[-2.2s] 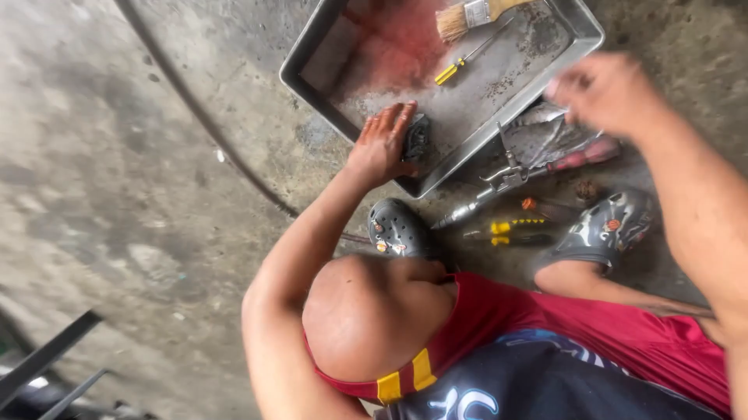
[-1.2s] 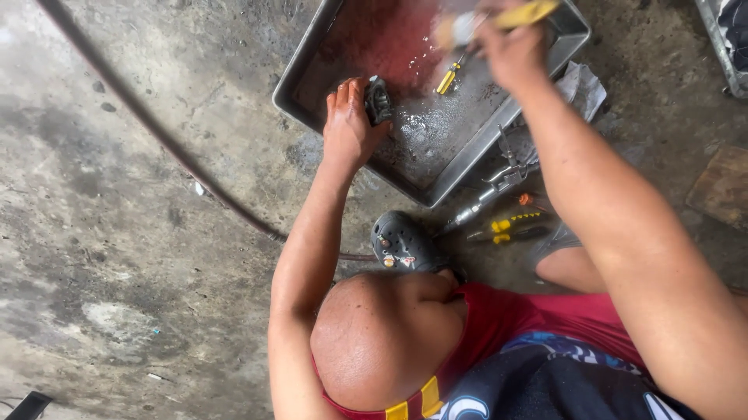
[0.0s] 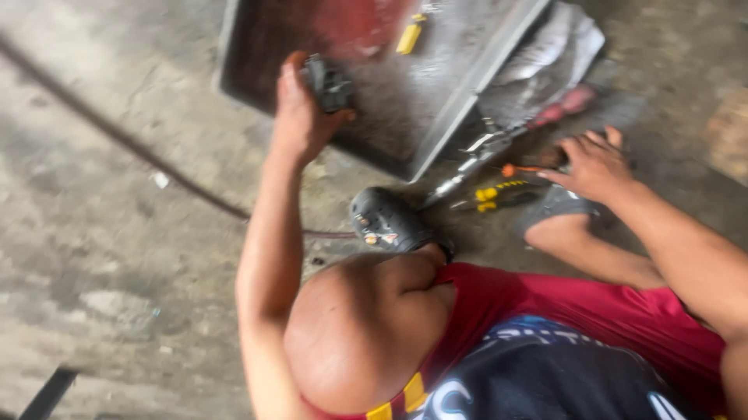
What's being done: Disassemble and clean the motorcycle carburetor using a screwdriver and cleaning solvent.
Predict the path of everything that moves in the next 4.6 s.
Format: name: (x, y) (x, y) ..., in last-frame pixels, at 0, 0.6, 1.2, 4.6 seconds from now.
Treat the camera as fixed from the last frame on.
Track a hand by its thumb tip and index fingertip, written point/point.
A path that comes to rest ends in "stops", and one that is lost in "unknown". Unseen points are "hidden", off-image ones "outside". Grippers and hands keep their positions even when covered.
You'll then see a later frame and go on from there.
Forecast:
small round wire brush: (555, 155) (468, 86) (375, 13) (378, 38)
right hand: (542, 172)/(559, 143) outside/(342, 1) (382, 33)/(390, 14) (382, 46)/(386, 31)

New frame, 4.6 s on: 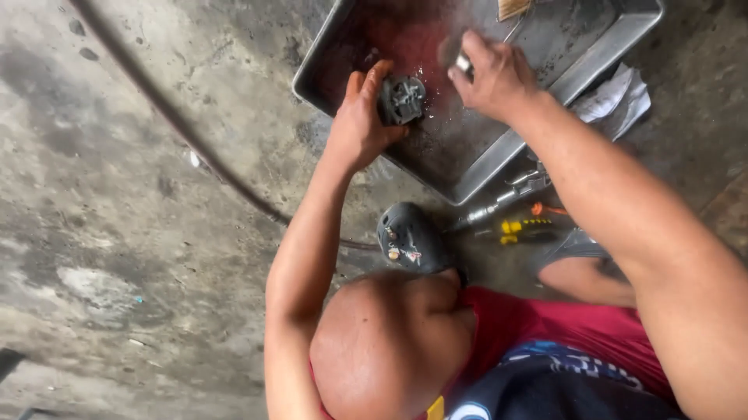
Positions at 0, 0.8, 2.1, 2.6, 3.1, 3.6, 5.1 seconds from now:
gray metal carburetor: (402, 99) (397, 103) (404, 106) (399, 98) (399, 85) (393, 103) (388, 103)
small round wire brush: (459, 58) (478, 66) (446, 77) (425, 92) (430, 77) (434, 63) (461, 56)
left hand: (403, 136)/(389, 64) (411, 134)/(373, 77) (408, 126)/(380, 73) (410, 115)/(381, 64) (408, 130)/(388, 59) (412, 125)/(377, 68) (399, 134)/(370, 66)
right hand: (455, 67)/(465, 54) (469, 65)/(485, 58) (425, 82)/(446, 80) (425, 77)/(442, 78) unknown

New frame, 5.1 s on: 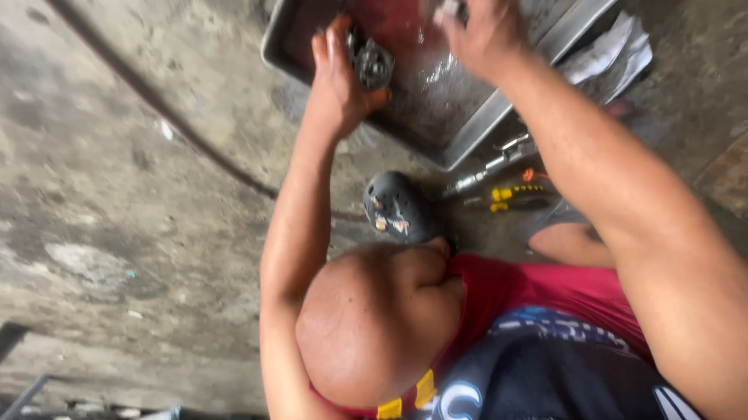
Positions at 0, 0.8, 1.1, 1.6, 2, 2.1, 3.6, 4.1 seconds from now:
gray metal carburetor: (370, 63) (369, 55) (364, 57) (354, 49) (342, 44) (342, 41) (368, 37) (388, 44)
small round wire brush: (449, 8) (419, 21) (408, 26) (579, 95) (633, 84) (632, 82) (423, 38) (627, 107)
left hand: (385, 97)/(349, 22) (383, 87)/(348, 14) (383, 85)/(341, 19) (378, 81)/(337, 13) (346, 88)/outside (345, 84)/(326, 0) (381, 61)/(358, 6) (397, 64)/(371, 9)

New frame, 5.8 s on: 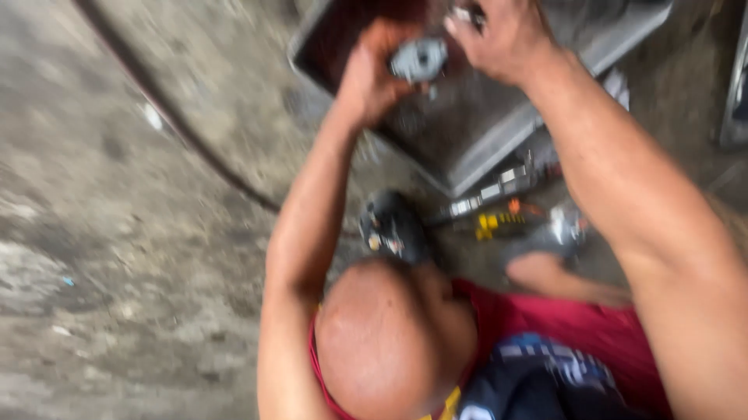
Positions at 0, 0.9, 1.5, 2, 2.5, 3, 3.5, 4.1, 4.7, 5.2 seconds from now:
gray metal carburetor: (417, 60) (419, 72) (418, 58) (417, 68) (404, 48) (399, 44) (389, 30) (409, 5) (401, 3) (407, 10)
paintbrush with yellow wooden handle: (590, 0) (590, 0) (590, 0) (590, 0) outside outside (539, 7) outside outside outside
small round wire brush: hidden hidden (596, 52) (629, 86) (657, 115) stops
left hand: (435, 72)/(424, 24) (434, 81)/(428, 24) (426, 93)/(427, 34) (426, 100)/(417, 40) (443, 64)/(379, 13) (407, 73)/(387, 7) (406, 67)/outside (427, 36)/outside (425, 47)/outside (423, 45)/outside

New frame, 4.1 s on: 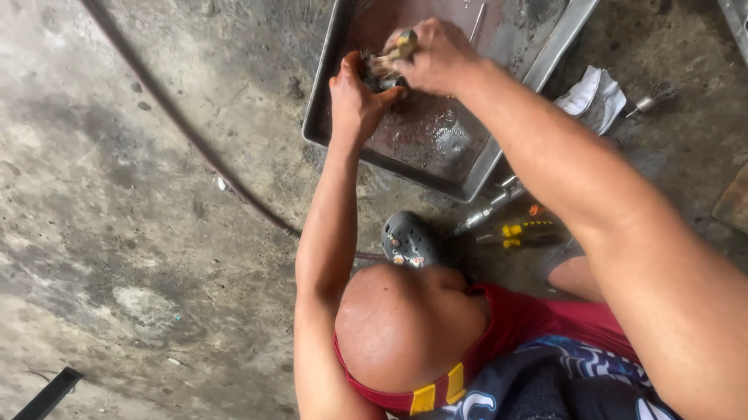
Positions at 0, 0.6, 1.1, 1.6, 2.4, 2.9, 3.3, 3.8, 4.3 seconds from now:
gray metal carburetor: (380, 75) (375, 75) (379, 78) (367, 67) (389, 73) (385, 90) (386, 100) (392, 100) (371, 103)
paintbrush with yellow wooden handle: (395, 54) (393, 52) (406, 41) (441, 37) (417, 35) (434, 40) (413, 59) (431, 70) (413, 75)
left hand: (399, 92)/(360, 55) (400, 100)/(365, 63) (396, 99)/(366, 59) (390, 90)/(355, 58) (407, 92)/(375, 44) (394, 105)/(378, 66) (391, 118)/(375, 79) (423, 117)/(377, 78) (380, 110)/(363, 80)
right hand: (387, 64)/(381, 67) (395, 73)/(392, 72) (391, 57)/(386, 51) (436, 49)/(422, 54) (403, 47)/(394, 40) (419, 50)/(413, 40) (402, 68)/(398, 69) (416, 82)/(411, 78) (396, 88)/(391, 77)

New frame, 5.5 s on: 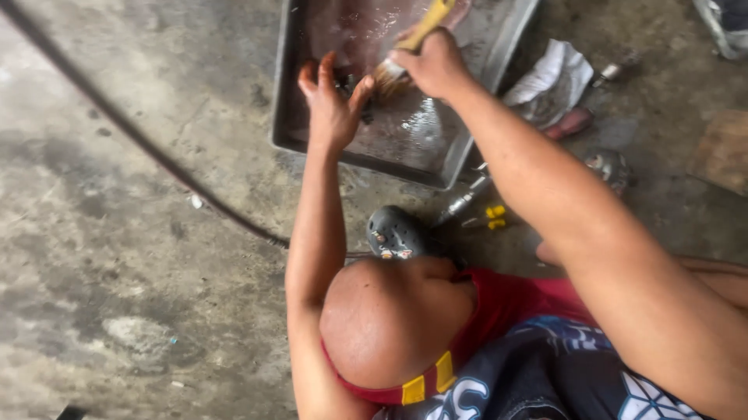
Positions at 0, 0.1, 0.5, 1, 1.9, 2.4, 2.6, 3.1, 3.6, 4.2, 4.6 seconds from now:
gray metal carburetor: (347, 91) (358, 101) (343, 106) (320, 147) (242, 237) (248, 237) (251, 240) (258, 243) (258, 248) (253, 247) (250, 249)
paintbrush with yellow wooden handle: (411, 44) (406, 50) (397, 81) stops
metal air blow gun on a hose: (471, 192) (471, 192) (471, 192) (436, 220) (324, 230) (312, 236) (317, 236) (320, 243) (321, 249) (321, 250) (326, 242)
left hand: (371, 89)/(335, 60) (382, 112)/(335, 61) (359, 105)/(320, 81) (301, 148)/(293, 152) (229, 239)/(221, 257) (245, 234)/(221, 251) (253, 235)/(222, 250) (260, 243)/(225, 253) (266, 244)/(225, 253) stops
right hand: (394, 52)/(400, 48) (410, 58)/(414, 55) (508, 187)/(515, 177) (430, 225)/(417, 200) (318, 246)/(330, 238) (314, 248)/(323, 238) (314, 244)/(320, 236) (313, 249)/(319, 240) (317, 255)/(325, 244) (323, 261)/(325, 249) (322, 253)/(322, 243)

